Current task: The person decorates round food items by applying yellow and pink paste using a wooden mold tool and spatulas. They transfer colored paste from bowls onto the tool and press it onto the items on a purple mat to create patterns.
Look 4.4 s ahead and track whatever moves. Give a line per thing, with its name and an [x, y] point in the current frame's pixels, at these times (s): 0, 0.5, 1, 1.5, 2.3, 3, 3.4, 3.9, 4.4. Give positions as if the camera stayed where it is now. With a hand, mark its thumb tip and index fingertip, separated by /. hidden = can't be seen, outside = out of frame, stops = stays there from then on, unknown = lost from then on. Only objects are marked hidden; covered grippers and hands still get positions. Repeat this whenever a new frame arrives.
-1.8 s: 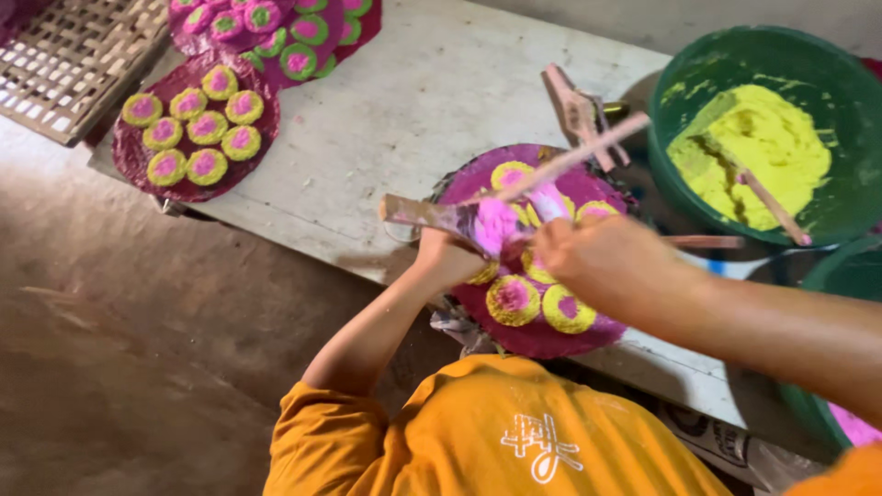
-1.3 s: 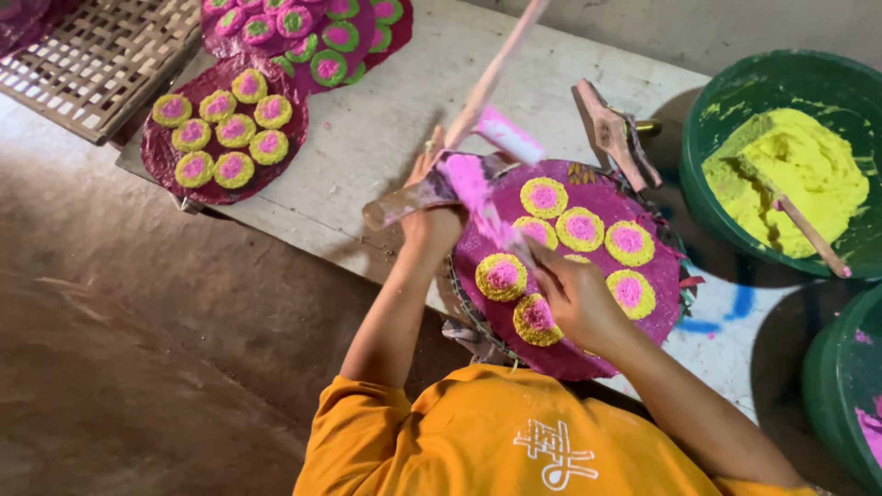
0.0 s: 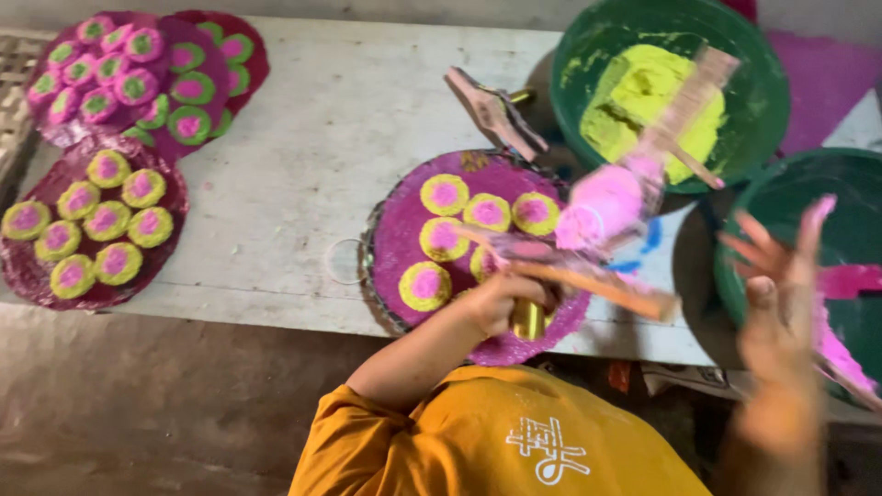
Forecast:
wooden press with pink paste: [572, 255] [494, 293] [501, 239] [528, 251] [539, 248] [650, 300] [645, 282] stops
left hand: [540, 294]/[557, 280] [519, 327]/[514, 297] [482, 281]/[485, 210] [414, 191]/[439, 191] [453, 216]/[485, 215] [372, 279]/[366, 247] [370, 274]/[355, 251] [380, 263]/[369, 242] [388, 244]/[376, 238]
right hand: [755, 278]/[809, 213] [560, 311]/[567, 230] [592, 257]/[527, 276] [595, 260]/[594, 310] [598, 268]/[586, 312] [635, 343]/[651, 340] [634, 315]/[691, 300] [570, 221]/[577, 202] [565, 193]/[564, 189]

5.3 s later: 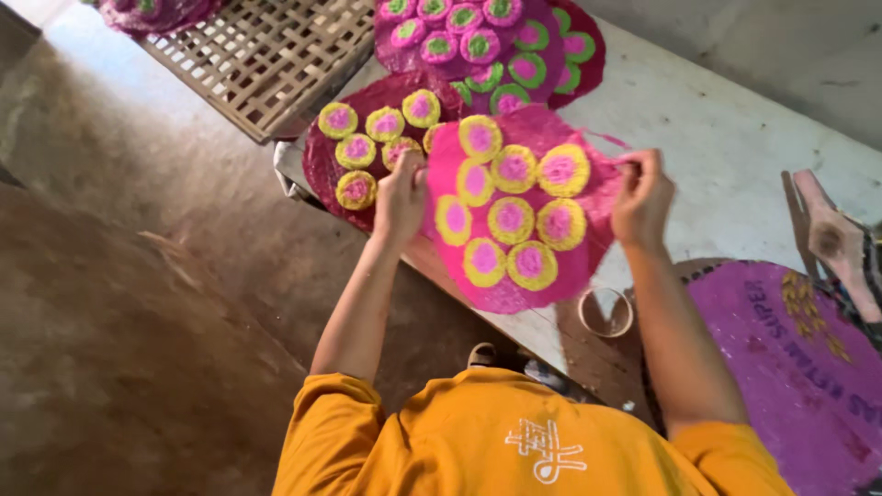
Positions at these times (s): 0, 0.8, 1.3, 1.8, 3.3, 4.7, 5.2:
wooden press with yellow paste and brass nozzle: [835, 241] [835, 241] [835, 241] [835, 241] [835, 241] [835, 241] outside
magenta sheet with nine yellow-and-pink rounds: [513, 207] [492, 200] [519, 231] stops
round purple liner with printed lettering: [786, 365] [786, 365] [786, 365] outside [713, 333] [802, 375] [867, 402]
round dark woven tray: [779, 372] [779, 372] [767, 390] [739, 387] [712, 323] [725, 333] [831, 391]
left hand: [425, 170]/[424, 165] [541, 250]/[545, 233] [648, 338]/[646, 300] [627, 346]/[626, 313] [587, 315]/[592, 301] [603, 325]/[581, 296] [617, 397]/[602, 370]
right hand: [633, 168]/[629, 165] [821, 449]/[844, 453] [814, 486]/outside outside [758, 421]/[756, 399] [803, 332]/[839, 303] [876, 232]/outside

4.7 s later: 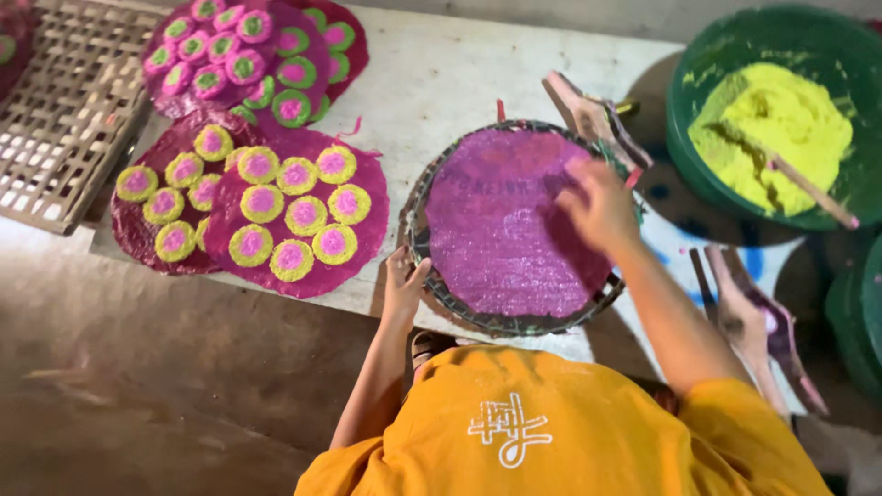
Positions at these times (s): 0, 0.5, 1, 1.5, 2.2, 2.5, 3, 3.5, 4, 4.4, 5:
wooden press with yellow paste and brass nozzle: [595, 121] [593, 79] [536, 280] [559, 339] [561, 201] [536, 174] [680, 92] [700, 105] [582, 90] [596, 200] [529, 191]
wooden spatula with yellow paste: [797, 179] [797, 179] [797, 179] [797, 179] [809, 164] [813, 159] [822, 97] [743, 138] outside [705, 180] [661, 175]
round purple liner with printed lettering: [517, 223] [555, 221] stops
round dark woven tray: [521, 227] [552, 227] stops
left hand: [426, 261]/[406, 246] [410, 308]/[382, 289] [552, 296]/[572, 240] [524, 344]/[552, 311] [553, 251]/[567, 246] [573, 207]/[570, 191] [710, 122]/[700, 120] [726, 138]/[718, 135] [617, 105]/[610, 84] [605, 210]/[596, 170] [541, 191]/[543, 175]
right hand: [557, 198]/[569, 164] [592, 101]/[616, 88] [607, 307]/[582, 249] [626, 340]/[615, 299] [831, 87]/[840, 32] [830, 167]/[847, 142] [839, 85]/[833, 93] [758, 149]/[755, 149] outside [760, 199]/[733, 186] [638, 208]/[625, 194]

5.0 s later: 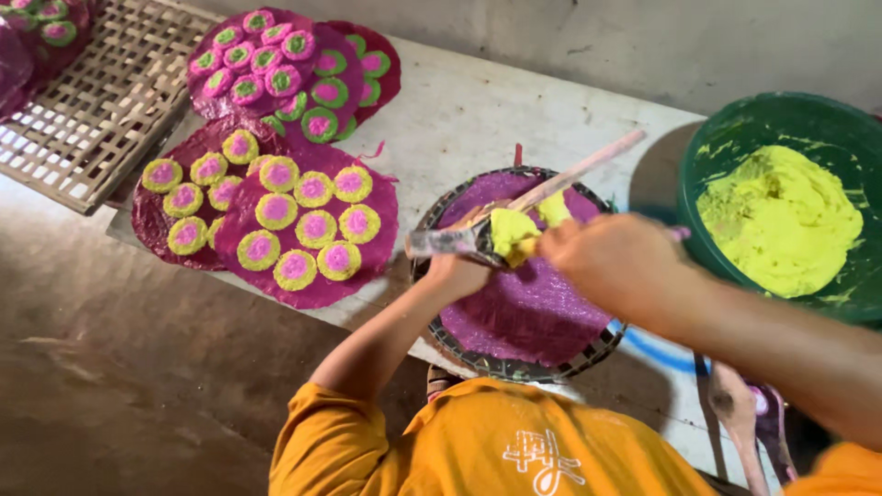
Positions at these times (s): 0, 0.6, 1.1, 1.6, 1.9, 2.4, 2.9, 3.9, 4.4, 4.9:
wooden press with yellow paste and brass nozzle: [496, 234] [481, 226] [461, 195] [487, 182] [474, 163] [513, 198] [483, 205] [448, 303] [684, 293] [684, 420]
wooden spatula with yellow paste: [606, 238] [519, 237] [515, 200] [544, 225] [584, 233] [627, 214] [774, 233] [728, 267] stops
left hand: [506, 236]/[511, 221] [500, 242]/[497, 203] [470, 188]/[459, 163] [494, 197]/[477, 146] [467, 182]/[468, 170] [486, 240]/[496, 218] [454, 256]/[462, 225] [508, 360]/[517, 325] [383, 287]/[363, 260] [416, 328]/[432, 318]
right hand: [582, 265]/[573, 250] [539, 256]/[537, 246] [543, 237]/[528, 203] [556, 251]/[556, 230] [591, 260]/[587, 244] [632, 245]/[630, 227] [726, 227]/[772, 195] [528, 352]/[519, 269] [643, 390]/[653, 354] [629, 472]/[691, 479]

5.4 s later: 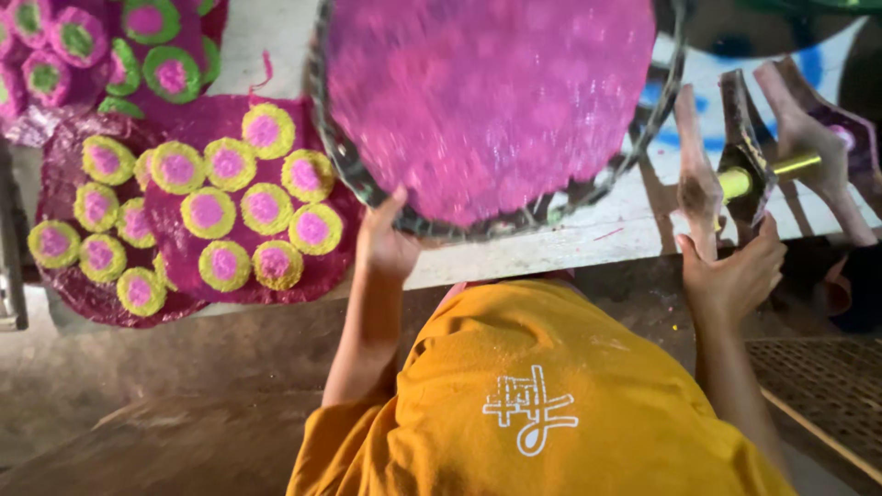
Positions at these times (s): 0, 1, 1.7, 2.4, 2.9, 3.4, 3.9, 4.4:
wooden press with yellow paste and brass nozzle: [724, 179] [676, 149] [676, 149] [676, 149] [676, 149] [695, 148] [858, 138] [728, 36]
round purple liner with printed lettering: [485, 83] [456, 19] outside [495, 18] [523, 64] [528, 57] stops
round dark woven tray: [493, 90] [462, 23] outside [499, 20] [525, 67] [535, 54] [526, 60] [526, 60]
small white ring mold: hidden [575, 172] [650, 123] [744, 60] [503, 129] [503, 129] [518, 116] [493, 135]
left hand: [402, 191]/[402, 185] [383, 143]/[381, 128] [410, 132]/[402, 112] [437, 155]/[434, 137] [472, 176]/[479, 162] [469, 170]/[447, 154] [502, 117]/[464, 101] [429, 116]/[382, 95]
right hand: [681, 243]/[766, 220] [602, 199]/[595, 192] [574, 101]/[572, 102] [713, 107]/[717, 106] [583, 151]/[575, 112] [695, 218]/[771, 131] [792, 163]/[742, 112] [770, 107]/[726, 91]

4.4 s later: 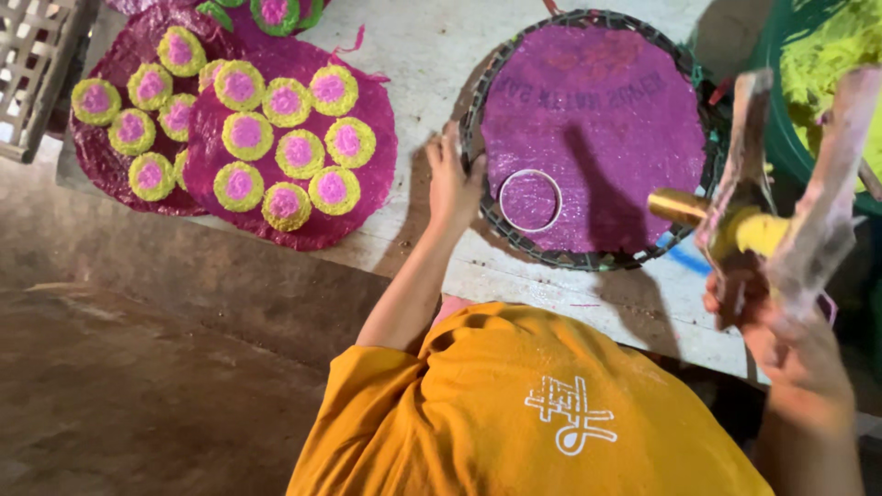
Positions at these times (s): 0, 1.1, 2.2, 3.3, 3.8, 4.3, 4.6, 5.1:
wooden press with yellow paste and brass nozzle: [765, 227] [708, 170] [502, 171] [662, 123] [732, 134] [544, 96] [501, 82] [505, 81]
small white ring mold: [529, 200] [517, 185] [516, 199] [520, 194] [517, 148] [506, 140] stops
left hand: [481, 158]/[448, 123] [519, 223]/[519, 201] [427, 109]/[446, 118] [533, 177]/[524, 114] [522, 191]/[501, 101] [460, 55]/[518, 32] [393, 35]/[436, 54] [423, 42]/[450, 64]
right hand: [769, 289]/[737, 255] [731, 256]/[686, 198] [597, 181]/[642, 241] [762, 163]/[709, 191] [827, 197]/[717, 201] [667, 137]/[615, 178] [585, 105]/[614, 163] [578, 105]/[613, 139]

